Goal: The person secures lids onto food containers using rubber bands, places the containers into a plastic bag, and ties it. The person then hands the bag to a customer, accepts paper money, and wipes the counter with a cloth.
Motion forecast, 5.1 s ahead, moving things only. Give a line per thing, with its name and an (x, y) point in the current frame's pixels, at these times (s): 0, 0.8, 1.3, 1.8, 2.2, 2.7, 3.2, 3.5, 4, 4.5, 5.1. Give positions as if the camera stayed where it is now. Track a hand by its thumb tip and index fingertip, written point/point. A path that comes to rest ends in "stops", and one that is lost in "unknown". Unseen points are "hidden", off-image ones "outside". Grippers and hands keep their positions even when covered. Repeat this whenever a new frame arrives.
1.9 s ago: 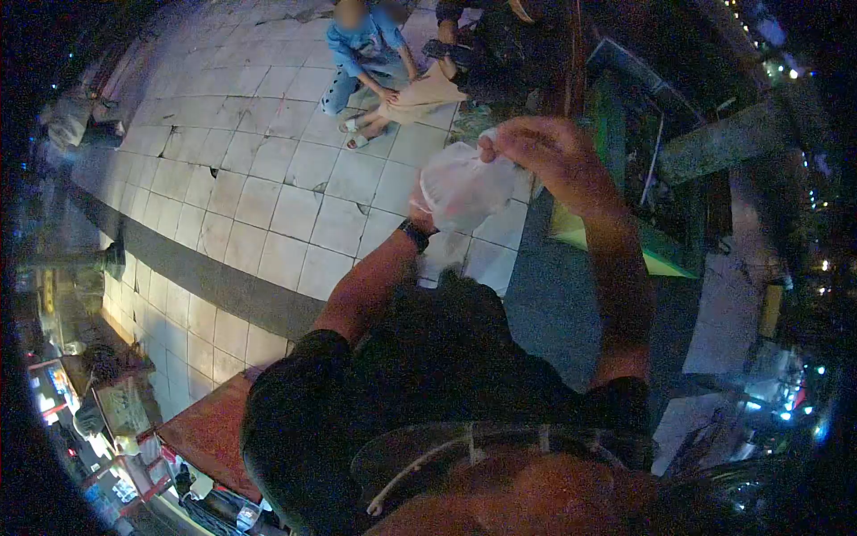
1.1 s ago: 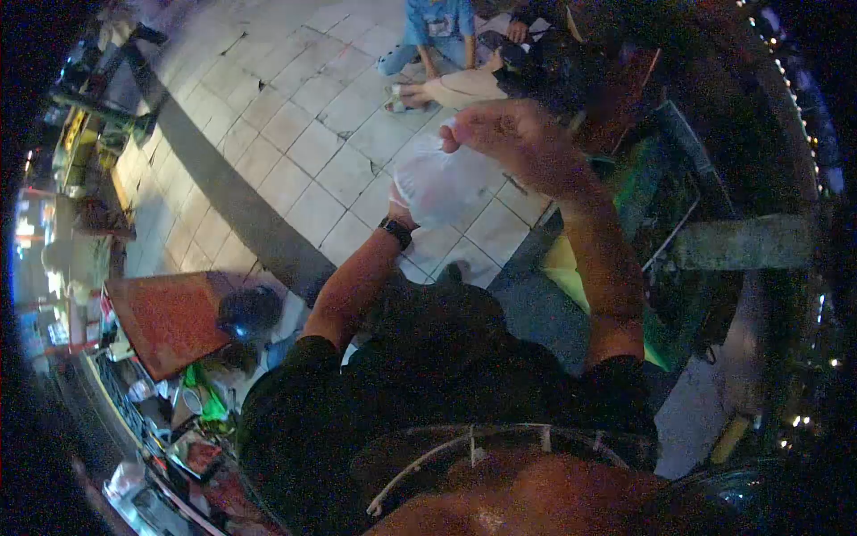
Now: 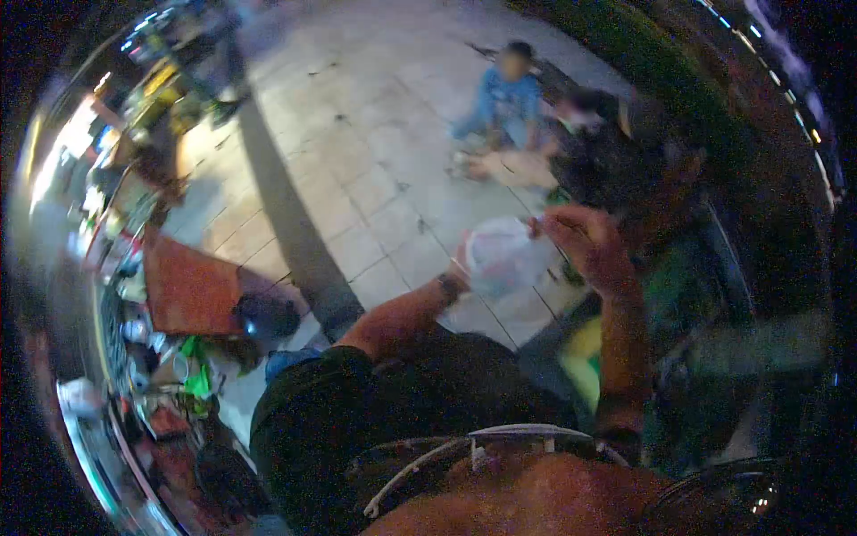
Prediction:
white plastic bag with food containers: (503, 257) (515, 266) (521, 222) (534, 179) (546, 189) (549, 176) (536, 140) (524, 121) (503, 101) (485, 75) (481, 58)
banknotes: hidden hidden (568, 124) (568, 124) (584, 149) (596, 133) (571, 84) (564, 70) (566, 87) (547, 113) (529, 124)
left hand: (464, 224)/(508, 230) (479, 234)/(514, 242) (481, 207)/(513, 213) (502, 166)/(531, 179) (514, 180)/(539, 193) (518, 171)/(543, 182) (507, 140)/(532, 143) (499, 120)/(523, 120) (484, 102)/(502, 101) (477, 81)/(488, 78) (489, 84)/(487, 72)
right hand: (544, 224)/(538, 231) (554, 239)/(547, 250) (552, 177)/(551, 184) (588, 132)/(577, 140) (590, 144)/(581, 150) (604, 130)/(595, 130) (584, 75)/(571, 78) (569, 58)/(561, 63) (575, 83)/(558, 82) (551, 106)/(536, 109) (544, 131)/(521, 125)

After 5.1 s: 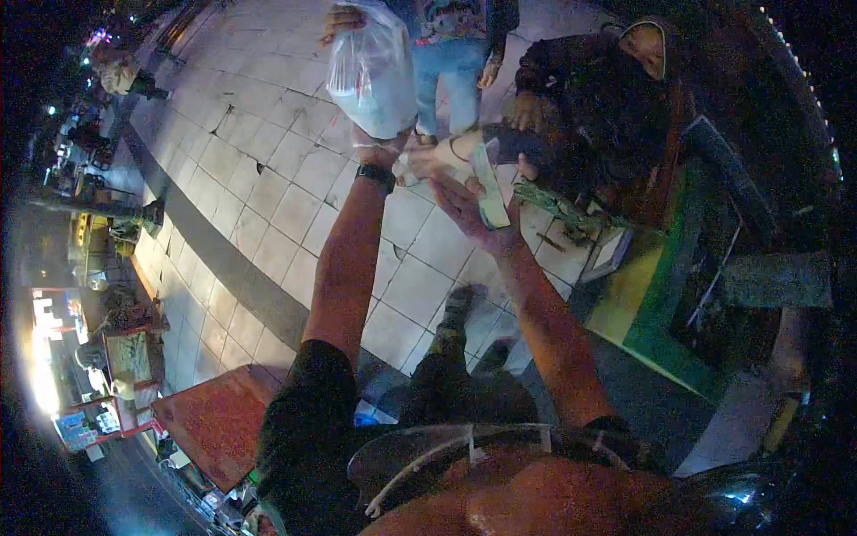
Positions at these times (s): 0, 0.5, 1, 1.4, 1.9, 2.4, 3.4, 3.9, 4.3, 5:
banknotes: (493, 184) (497, 202) (498, 194) (452, 358) (364, 529) outside outside outside outside outside
left hand: (400, 113)/(390, 89) (371, 115)/(387, 96) (382, 142)/(403, 124) (437, 391)/(439, 365) outside/(362, 528) outside outside outside outside outside
right hand: (523, 198)/(481, 194) (523, 204)/(460, 195) (499, 216)/(475, 207) (460, 353)/(456, 339) (367, 527)/(361, 519) outside outside outside outside outside

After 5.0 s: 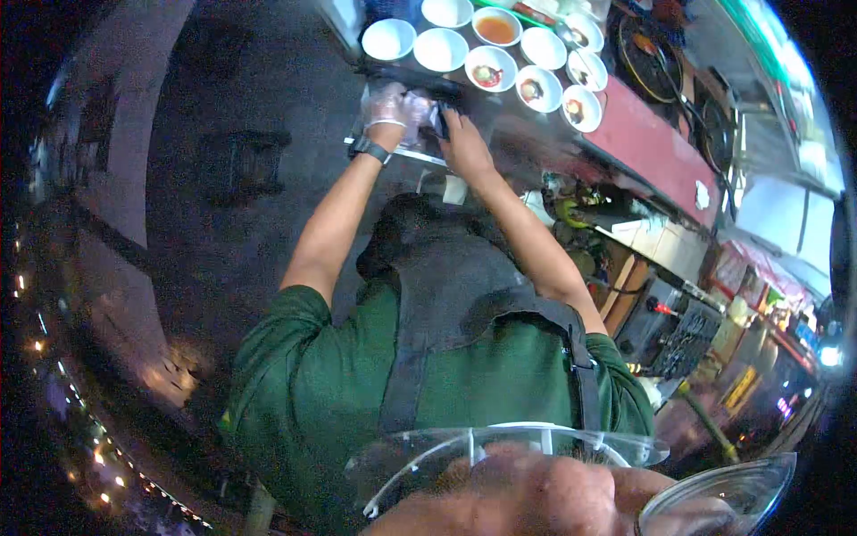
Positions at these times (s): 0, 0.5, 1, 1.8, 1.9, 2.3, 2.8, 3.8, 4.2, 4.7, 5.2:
banknotes: (420, 118) (399, 131) (399, 131) hidden hidden hidden hidden hidden hidden hidden hidden
cash drawer with white edge: (408, 134) (408, 134) (408, 134) (479, 120) (504, 122) (621, 124) (621, 124) (621, 124) (621, 124) hidden hidden
small white wiping cloth: (702, 196) (702, 196) (702, 196) (702, 196) (702, 196) (704, 193) (659, 158) (603, 126) (660, 123) (654, 127) (684, 183)
left hand: (411, 103)/(401, 96) (370, 105)/(375, 105) (378, 127)/(370, 94) (433, 130)/(393, 86) (436, 118)/(399, 77) (540, 177)/(554, 159) (586, 176)/(591, 149) (573, 179)/(592, 142) (577, 183)/(584, 160) (583, 186)/(588, 164) (581, 193)/(588, 170)
right hand: (446, 141)/(448, 114) (451, 149)/(456, 125) (457, 134)/(459, 126) (474, 145)/(482, 136) (489, 158)/(494, 151) (699, 194)/(706, 190) (645, 157)/(644, 150) (605, 146)/(603, 139) (658, 126)/(654, 123) (647, 129)/(645, 122) (682, 189)/(682, 183)

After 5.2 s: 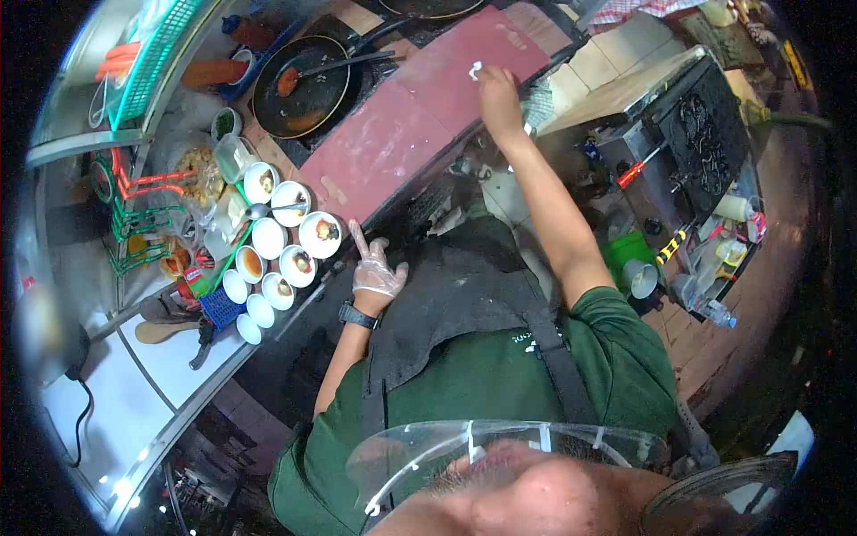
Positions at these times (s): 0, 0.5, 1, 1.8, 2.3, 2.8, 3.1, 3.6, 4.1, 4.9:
small white wiping cloth: (477, 71) (416, 196) hidden hidden hidden hidden hidden hidden hidden hidden
left hand: (403, 264)/(385, 242) (409, 262)/(386, 241) (410, 257)/(390, 240) (476, 197)/(472, 186) (459, 144)/(428, 107) (460, 145)/(427, 108) (463, 143)/(428, 105) (459, 141)/(429, 106) (458, 140)/(424, 106) (446, 221)/(445, 208)
right hand: (474, 88)/(468, 82) (426, 219)/(416, 215) (460, 190)/(459, 183) (516, 127)/(526, 131) (460, 113)/(441, 77) (464, 113)/(443, 80) (463, 96)/(447, 67) (464, 109)/(446, 78) (462, 111)/(446, 79) (355, 48)/(341, 44)

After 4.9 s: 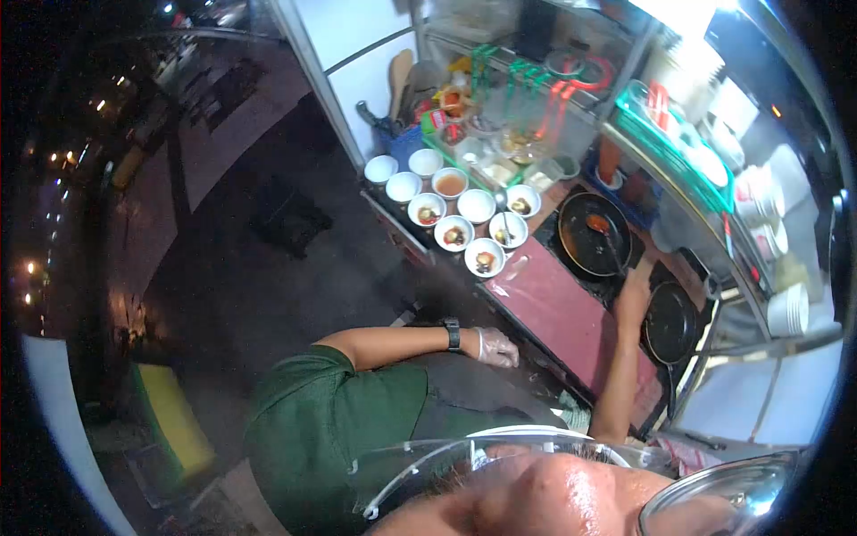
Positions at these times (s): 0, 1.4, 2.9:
left hand: (509, 366)/(514, 363) (419, 279)/(425, 281) (458, 158)/(467, 163)
right hand: (629, 282)/(632, 272) (492, 189)/(499, 183) (484, 160)/(494, 164)

